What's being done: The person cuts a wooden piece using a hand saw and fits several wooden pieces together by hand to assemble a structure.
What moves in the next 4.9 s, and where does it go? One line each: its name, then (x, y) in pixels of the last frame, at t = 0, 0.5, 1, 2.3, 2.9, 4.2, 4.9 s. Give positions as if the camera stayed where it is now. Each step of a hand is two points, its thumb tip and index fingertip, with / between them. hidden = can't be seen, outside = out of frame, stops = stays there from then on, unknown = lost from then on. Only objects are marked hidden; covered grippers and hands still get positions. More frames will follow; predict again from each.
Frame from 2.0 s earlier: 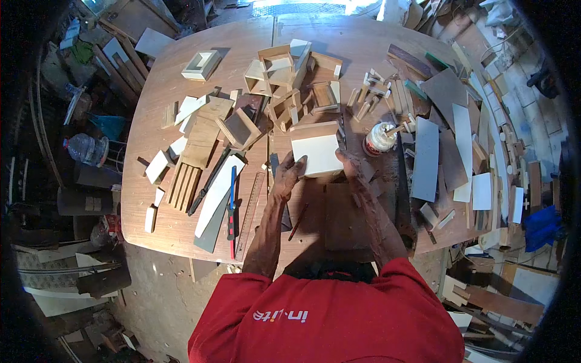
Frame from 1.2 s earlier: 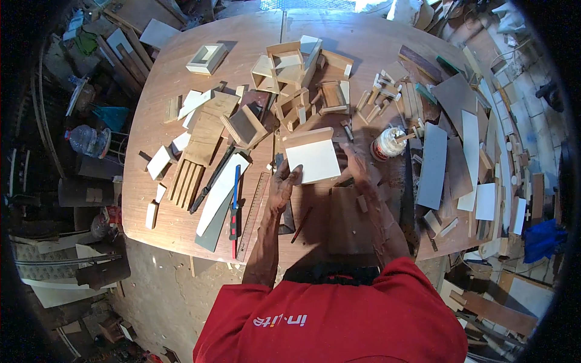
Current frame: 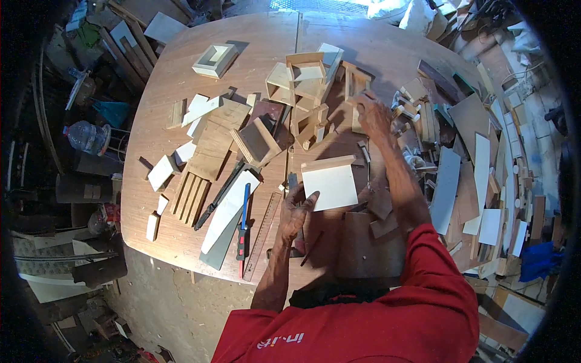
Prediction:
white-topped wooden box: (330, 184) (331, 185) (327, 185) (327, 185) (323, 183) (318, 138) (318, 140)
small wooden tray: (357, 84) (336, 57) stops
open wooden frame assembly: (310, 126) (310, 126) (309, 126) (340, 99) stops
left hand: (315, 195)/(311, 183) (318, 195)/(314, 183) (316, 196)/(311, 185) (314, 196)/(311, 187) (312, 196)/(308, 189) (351, 176)/(341, 158) (377, 146)/(360, 114)
right hand: (359, 107)/(354, 99) (349, 67)/(345, 60) (324, 118)/(323, 107) (360, 94)/(361, 89) (360, 185)/(357, 180) (368, 223)/(367, 224) (392, 257)/(389, 257)

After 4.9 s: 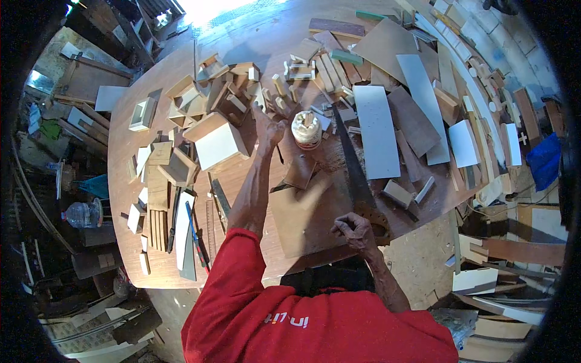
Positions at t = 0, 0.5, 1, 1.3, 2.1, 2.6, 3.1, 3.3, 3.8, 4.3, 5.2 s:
four-legged miniature wooden table: (276, 98) (277, 95) (272, 93) (265, 88) (277, 222) (282, 252) (304, 243) (308, 244) (317, 251) (291, 241) (282, 229)
left hand: (286, 120)/(255, 101) (291, 108)/(267, 96) (283, 109)/(267, 97) (280, 108)/(258, 96) (285, 221)/(282, 198) (288, 226)/(290, 215) (299, 219)/(298, 208) (299, 220)/(299, 211) (311, 236)/(306, 222) (290, 227)/(286, 215) (276, 217)/(272, 207)
right hand: (338, 222)/(337, 223) (355, 221)/(355, 225) (355, 215)/(355, 216) (354, 212)/(353, 212) (303, 219)/(308, 185) (297, 243)/(312, 214) (311, 235)/(323, 206) (316, 235)/(325, 207) (327, 231)/(317, 216) (362, 235)/(362, 223) (368, 234)/(372, 228)

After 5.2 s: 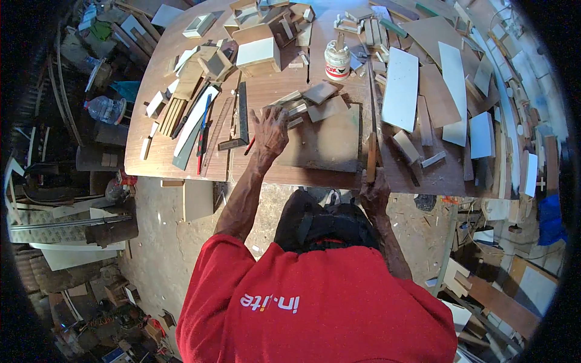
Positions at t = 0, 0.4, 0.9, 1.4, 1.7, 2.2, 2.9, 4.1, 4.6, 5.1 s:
four-legged miniature wooden table: (287, 111) (300, 122) (308, 125) (301, 121) (299, 116) (295, 120) (295, 120) (293, 122) (302, 121) (296, 122)
hand saw with wooden handle: (373, 132) (380, 144) (371, 166) (353, 167) (344, 162) (337, 165) (330, 165) (323, 169) (326, 173) (321, 170)
left hand: (286, 122)/(285, 111) (289, 117)/(291, 109) (300, 118)/(304, 116) (293, 111)/(299, 106) (285, 106)/(293, 98) (285, 110)/(293, 106) (287, 109)/(290, 106) (291, 107)/(288, 111) (296, 106)/(293, 107) (296, 111)/(293, 112)
right hand: (365, 176)/(372, 172) (378, 190)/(381, 195) (382, 226)/(383, 234) (363, 232)/(366, 237) (355, 230)/(359, 233) (346, 231)/(350, 234) (337, 229)/(341, 233) (327, 236)/(340, 221) stops

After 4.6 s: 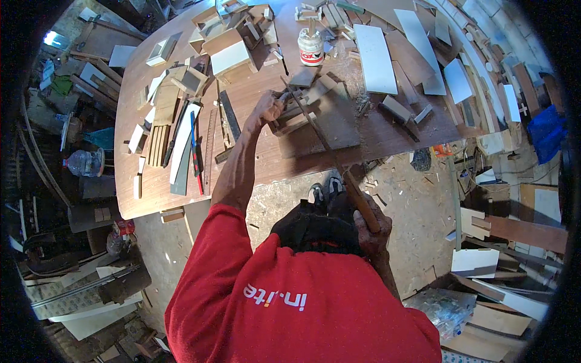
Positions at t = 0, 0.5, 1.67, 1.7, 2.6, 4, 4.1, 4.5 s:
hand saw with wooden handle: (330, 154) (323, 154) (322, 155) (321, 157) (330, 149) (326, 141) (326, 154) (334, 152)
right hand: (359, 213)/(365, 193) (355, 214)/(362, 195) (352, 210)/(357, 189) (353, 211)/(357, 190) (354, 199)/(359, 181) (353, 195)/(355, 175) (358, 206)/(360, 185) (357, 206)/(358, 187)

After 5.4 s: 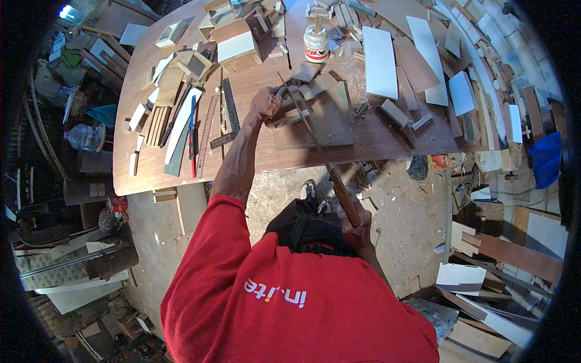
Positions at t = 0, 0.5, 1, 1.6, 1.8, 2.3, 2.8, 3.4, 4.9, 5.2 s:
hand saw with wooden handle: (320, 149) (320, 150) (320, 151) (322, 144) (322, 152) (318, 134) stops
right hand: (339, 209)/(347, 189) (339, 209)/(348, 188) (341, 209)/(348, 189) (347, 202)/(349, 184) (348, 206)/(354, 186) (343, 190)/(347, 172) (340, 184)/(346, 163) (343, 191)/(348, 171) (349, 200)/(349, 178) (346, 196)/(352, 172)

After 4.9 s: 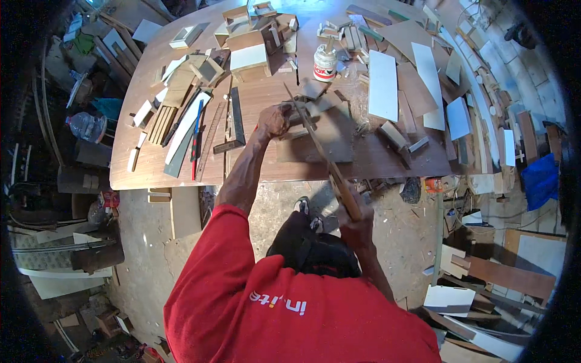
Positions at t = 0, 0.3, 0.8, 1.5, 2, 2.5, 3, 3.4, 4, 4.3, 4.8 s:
hand saw with wooden handle: (322, 152) (323, 151) (331, 167) (331, 170) (324, 152) (325, 152) (330, 169) (330, 169) (327, 162) (321, 148) (333, 171)
right hand: (346, 213)/(347, 192) (343, 209)/(351, 186) (349, 219)/(358, 198) (351, 227)/(354, 204) (344, 207)/(347, 184) (346, 211)/(350, 190) (350, 224)/(354, 203) (351, 224)/(354, 203) (347, 217)/(350, 200) (347, 209)/(348, 189) (350, 225)/(354, 205)

